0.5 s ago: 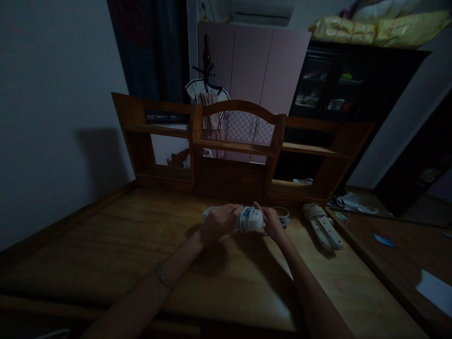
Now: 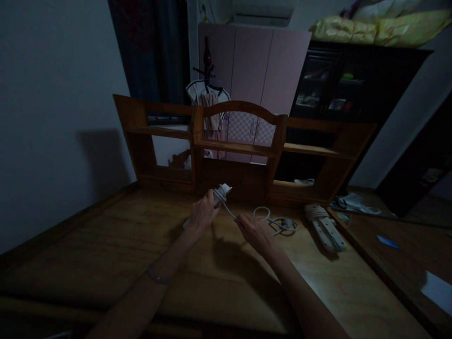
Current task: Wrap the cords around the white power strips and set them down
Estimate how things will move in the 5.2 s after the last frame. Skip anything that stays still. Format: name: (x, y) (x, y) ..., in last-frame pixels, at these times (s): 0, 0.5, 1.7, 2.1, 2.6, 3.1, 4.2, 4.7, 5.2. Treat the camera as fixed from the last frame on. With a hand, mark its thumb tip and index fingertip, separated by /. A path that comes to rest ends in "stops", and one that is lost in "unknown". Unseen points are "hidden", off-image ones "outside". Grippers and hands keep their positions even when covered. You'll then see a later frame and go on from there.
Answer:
white power strip with cord: (210, 204) (221, 212) (238, 226) (231, 213) (215, 208) (215, 226) (229, 251) (230, 246) (233, 236)
left hand: (219, 204)/(214, 194) (222, 212)/(233, 200) (241, 228)/(251, 222) (235, 216)/(239, 204) (228, 198)/(224, 197) (230, 220)/(228, 219) (243, 236)/(244, 240) unknown
right hand: (239, 221)/(241, 224) (242, 221)/(244, 221) (254, 215)/(257, 218) (251, 213)/(252, 212) (248, 214)/(241, 208) (250, 219)/(241, 210) unknown

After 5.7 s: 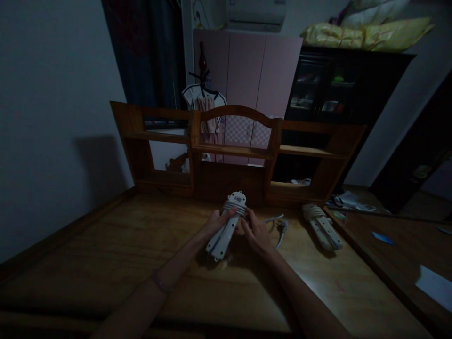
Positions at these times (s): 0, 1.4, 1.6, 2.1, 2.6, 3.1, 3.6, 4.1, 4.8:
white power strip with cord: (227, 226) (204, 193) (199, 192) (196, 193) (207, 202) (210, 208) (215, 199) (235, 213) (230, 209)
left hand: (235, 209)/(237, 220) (218, 198)/(202, 189) (211, 195)/(195, 188) (208, 196)/(195, 190) (217, 202)/(205, 195) (218, 204)/(211, 198) (222, 205)/(211, 196) (236, 218)/(235, 199) (230, 216)/(227, 198)
right hand: (243, 220)/(243, 209) (252, 216)/(248, 214) (254, 214)/(250, 211) (280, 151)/(285, 161) (273, 167)/(270, 173) (271, 221)/(268, 200) (249, 222)/(246, 205) (235, 232)/(237, 215) (245, 224)/(243, 222)

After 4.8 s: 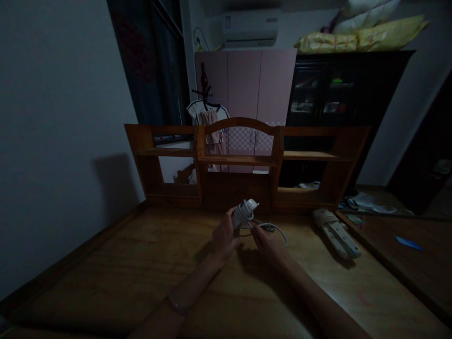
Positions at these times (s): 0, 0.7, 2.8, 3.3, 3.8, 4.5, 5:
white power strip with cord: (239, 219) (234, 220) (257, 235) (238, 215) (235, 221) (246, 232) (247, 231)
left hand: (239, 226)/(235, 208) (229, 226)/(239, 207) (255, 243)/(253, 222) (247, 222)/(235, 207) (243, 221)/(238, 213) (255, 234)/(251, 224) (255, 230)/(250, 222)

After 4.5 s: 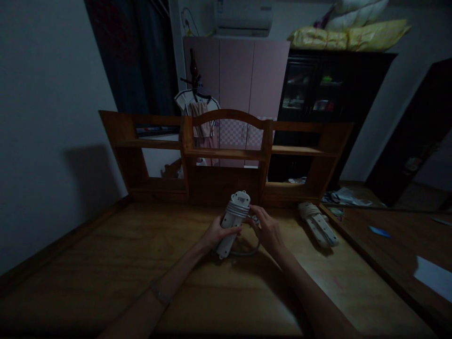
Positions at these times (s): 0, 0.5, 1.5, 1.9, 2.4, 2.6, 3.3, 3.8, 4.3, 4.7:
white power strip with cord: (232, 225) (232, 225) (234, 226) (213, 211) (194, 203) (197, 204) (219, 212) (236, 223) (245, 236) (245, 235)
left hand: (241, 228)/(237, 218) (240, 224)/(237, 216) (242, 225)/(238, 218) (220, 207)/(216, 204) (202, 199)/(193, 195) (207, 202)/(195, 196) (216, 218)/(223, 200) (236, 226)/(247, 216) (241, 240)/(252, 231) (239, 239)/(251, 227)
right hand: (251, 220)/(248, 208) (252, 219)/(249, 206) (251, 218)/(249, 203) (240, 231)/(239, 233) (259, 215)/(254, 209) (258, 220)/(250, 213) (252, 234)/(240, 226) (264, 211)/(261, 201) (259, 218)/(255, 216) (258, 219)/(254, 219)

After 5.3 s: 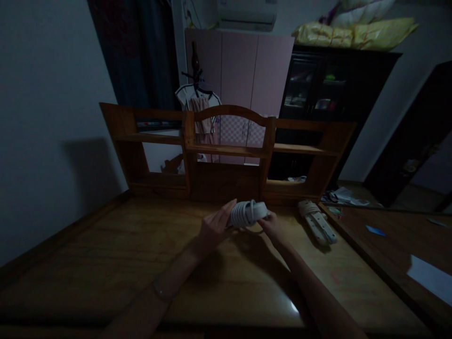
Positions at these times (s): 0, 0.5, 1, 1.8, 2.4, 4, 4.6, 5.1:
white power strip with cord: (237, 216) (213, 198) (209, 199) (223, 210) (231, 217) (241, 218) (229, 217) (230, 216)
left hand: (238, 225)/(237, 204) (220, 204)/(208, 192) (216, 203)/(205, 197) (222, 212)/(233, 200) (233, 220)/(243, 213) (242, 228)/(239, 207) (236, 215)/(233, 214) (239, 217)/(233, 208)
right hand: (253, 217)/(252, 214) (253, 212)/(250, 209) (260, 217)/(251, 208) (245, 226)/(240, 227) (255, 217)/(253, 218) (252, 218)/(249, 226) (242, 222)/(240, 218) (245, 226)/(240, 216)

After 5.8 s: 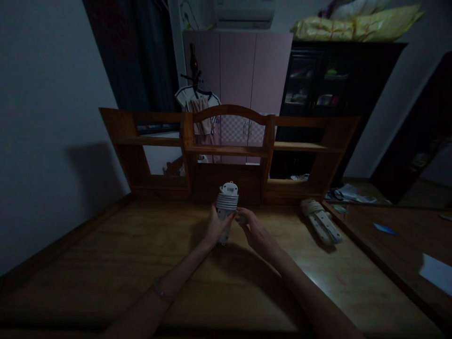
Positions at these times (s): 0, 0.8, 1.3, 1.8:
left hand: (234, 213)/(221, 201) (238, 222)/(226, 204) stops

